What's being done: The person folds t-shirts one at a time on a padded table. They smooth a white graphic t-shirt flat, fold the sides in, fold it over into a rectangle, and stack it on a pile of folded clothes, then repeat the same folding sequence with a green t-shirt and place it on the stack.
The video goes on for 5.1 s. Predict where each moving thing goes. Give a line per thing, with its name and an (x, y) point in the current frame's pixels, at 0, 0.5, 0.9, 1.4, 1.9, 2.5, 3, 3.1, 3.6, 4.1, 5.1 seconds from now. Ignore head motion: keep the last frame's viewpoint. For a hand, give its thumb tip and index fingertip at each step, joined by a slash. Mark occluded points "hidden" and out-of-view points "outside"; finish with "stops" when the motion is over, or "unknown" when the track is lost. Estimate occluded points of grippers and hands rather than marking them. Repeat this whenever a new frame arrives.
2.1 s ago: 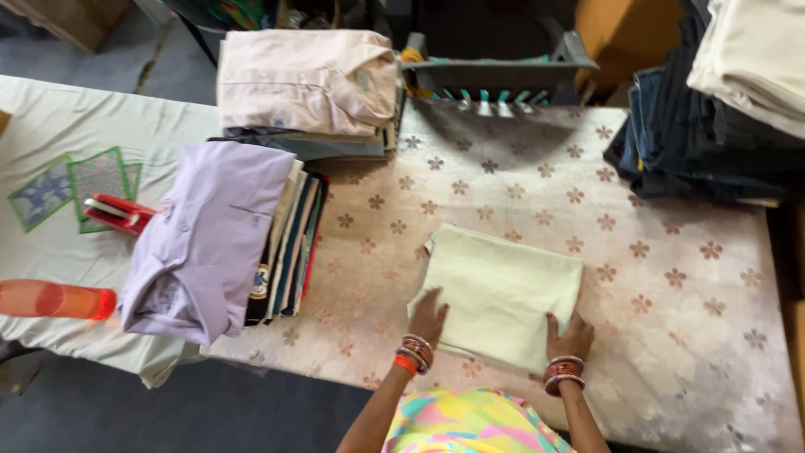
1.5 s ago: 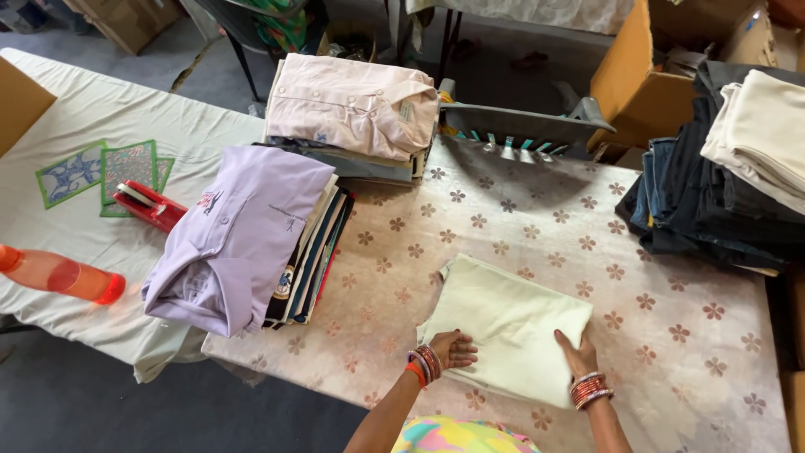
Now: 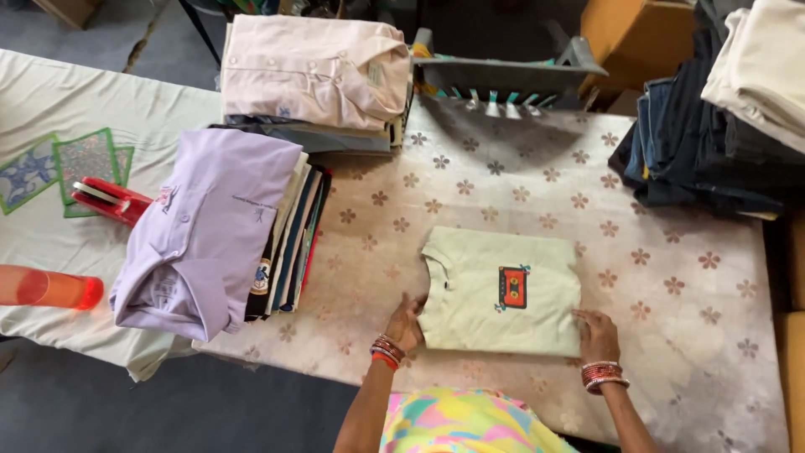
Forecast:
off-white t-shirt with cassette print: (501, 291) (507, 300) (501, 298) (501, 307) (500, 305) (502, 297) (503, 305) (503, 305) (496, 314) (495, 310) (499, 318)
left hand: (403, 289)/(433, 294) (456, 337)/(429, 288) (451, 325)/(431, 280) (486, 277)/(477, 246) (457, 254)/(445, 229) (454, 350)/(448, 318) (456, 313)/(420, 290) (456, 313)/(419, 287) (454, 315)/(429, 300) (455, 312)/(427, 288) (458, 326)/(439, 298)
right hand: (581, 322)/(572, 312) (566, 338)/(591, 324) (551, 327)/(570, 300) (512, 275)/(519, 249) (546, 254)/(568, 234) (550, 344)/(574, 318) (557, 323)/(585, 308) (558, 319)/(582, 307) (550, 322)/(572, 315) (551, 321)/(573, 310) (560, 324)/(583, 317)

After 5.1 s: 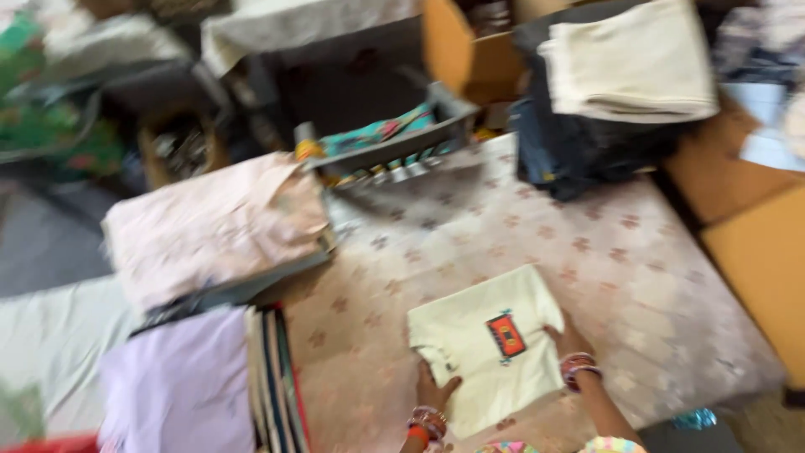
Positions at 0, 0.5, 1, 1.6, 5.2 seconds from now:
off-white t-shirt with cassette print: (491, 347) (494, 342) (474, 358) (459, 365) hidden
left hand: (459, 377)/(427, 356) (458, 373)/(425, 354) (452, 412)/(417, 385) (439, 423)/(423, 389) (672, 425)/(684, 383)

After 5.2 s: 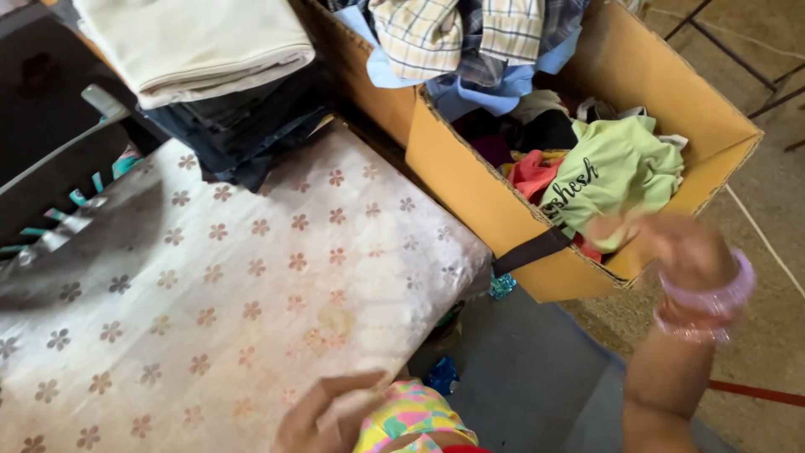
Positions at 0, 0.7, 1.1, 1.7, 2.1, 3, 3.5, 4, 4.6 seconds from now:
green t-shirt with black lettering: (613, 174) (475, 215) (421, 232) (233, 446) outside outside outside outside outside
left hand: (376, 416)/(370, 375) (340, 406)/(330, 377) (305, 442)/(276, 388) outside outside outside outside outside outside

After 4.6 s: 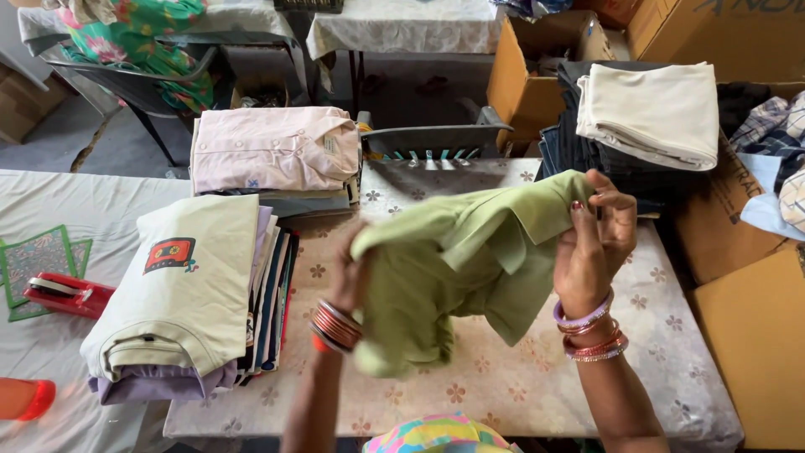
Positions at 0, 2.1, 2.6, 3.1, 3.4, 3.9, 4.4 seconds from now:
green t-shirt with black lettering: (453, 267) (557, 263) (573, 224) (521, 250) (516, 331) (491, 297) (491, 288)
left hand: (371, 247)/(369, 225) (405, 189)/(395, 180) (424, 141)/(419, 131) (423, 124)/(404, 124) (481, 234)/(484, 234) (503, 236)/(497, 229) (506, 191)/(503, 187)

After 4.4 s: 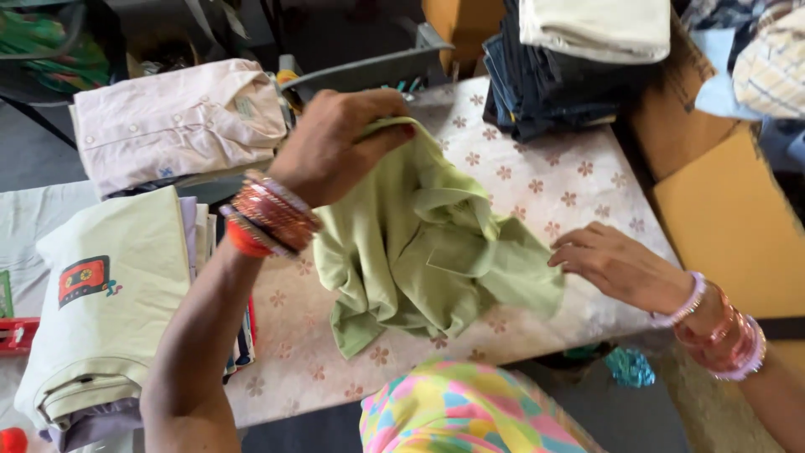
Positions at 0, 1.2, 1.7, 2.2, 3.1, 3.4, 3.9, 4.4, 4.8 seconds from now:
green t-shirt with black lettering: (415, 245) (428, 183) (659, 77) (623, 214) (461, 223) (456, 226) (458, 243) stops
left hand: (409, 131)/(409, 126) outside outside (454, 14)/(466, 20) (327, 168)/(332, 165) (313, 211)/(314, 181) (335, 346)/(307, 352) (341, 333)/(322, 343) (355, 337)/(347, 333)
right hand: (572, 273)/(554, 264) (626, 167)/(633, 155) unknown

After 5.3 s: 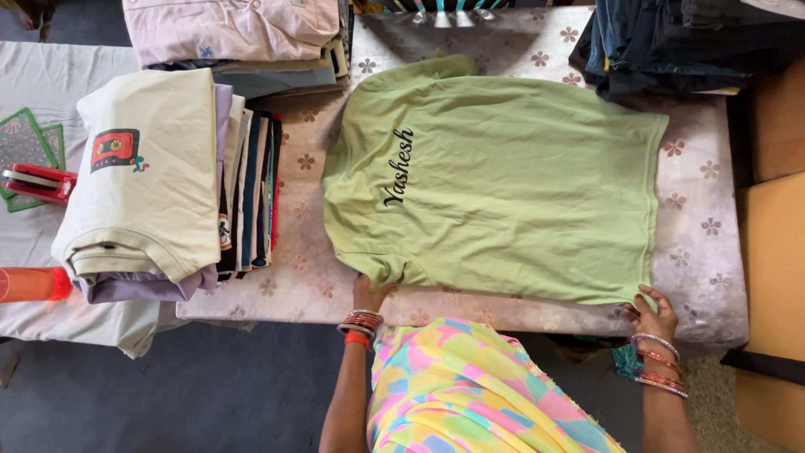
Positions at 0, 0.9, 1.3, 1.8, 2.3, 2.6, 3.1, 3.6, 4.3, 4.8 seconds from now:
green t-shirt with black lettering: (493, 186) (491, 198) (489, 208) (478, 199) (478, 199) (478, 199) (478, 199) (478, 199) (459, 213) (472, 180)
left hand: (390, 280)/(380, 272) (368, 316)/(360, 305) (366, 315)/(351, 309) (400, 270)/(381, 240) (340, 258)/(321, 234) (390, 257)/(377, 231) unknown
right hand: (636, 295)/(641, 287) (662, 313)/(657, 297) (646, 299)/(656, 285) (488, 272)/(499, 243) (623, 283)/(660, 277) (569, 235)/(599, 219) (573, 189)/(604, 166) (592, 184)/(612, 162) (581, 152)/(580, 138) (600, 139)/(615, 120)

